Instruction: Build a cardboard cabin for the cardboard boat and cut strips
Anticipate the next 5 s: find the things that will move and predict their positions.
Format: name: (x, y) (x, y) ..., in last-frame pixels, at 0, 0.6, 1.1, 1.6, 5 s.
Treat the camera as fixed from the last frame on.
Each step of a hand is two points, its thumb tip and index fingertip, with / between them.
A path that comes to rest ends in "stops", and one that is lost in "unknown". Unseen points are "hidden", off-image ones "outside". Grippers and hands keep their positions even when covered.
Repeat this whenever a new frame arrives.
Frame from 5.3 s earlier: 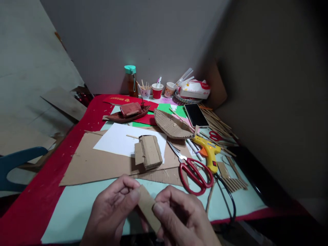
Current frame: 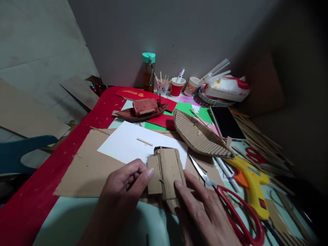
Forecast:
small rectangular cardboard piece: (154, 175) (142, 172) outside outside outside
left hand: (152, 166)/(143, 186) (140, 162)/(133, 177) (132, 227)/outside outside unknown
right hand: (189, 206)/(174, 182) (186, 214)/(175, 183) outside outside unknown

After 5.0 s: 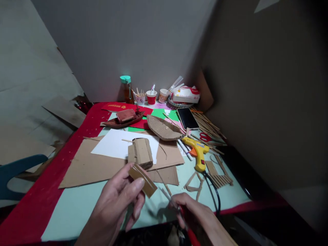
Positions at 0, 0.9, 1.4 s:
small rectangular cardboard piece: (143, 180) (158, 185) (159, 192)
left hand: (148, 172)/(146, 177) (166, 179)/(158, 185) (166, 182)/(158, 179)

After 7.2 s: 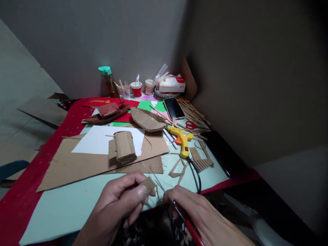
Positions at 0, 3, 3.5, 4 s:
small rectangular cardboard piece: (148, 186) (143, 148) (140, 157) (141, 161)
cardboard cabin: (123, 148) (129, 148) (130, 156) (125, 165)
large red-handled scissors: (177, 208) (176, 153) stops
left hand: (151, 181)/(152, 192) (123, 169)/(125, 125) (122, 176)/(126, 132) (113, 182)/(123, 140)
right hand: (178, 230)/(163, 207) (149, 147)/(146, 139) (147, 157)/(142, 150) (149, 164)/(144, 145)

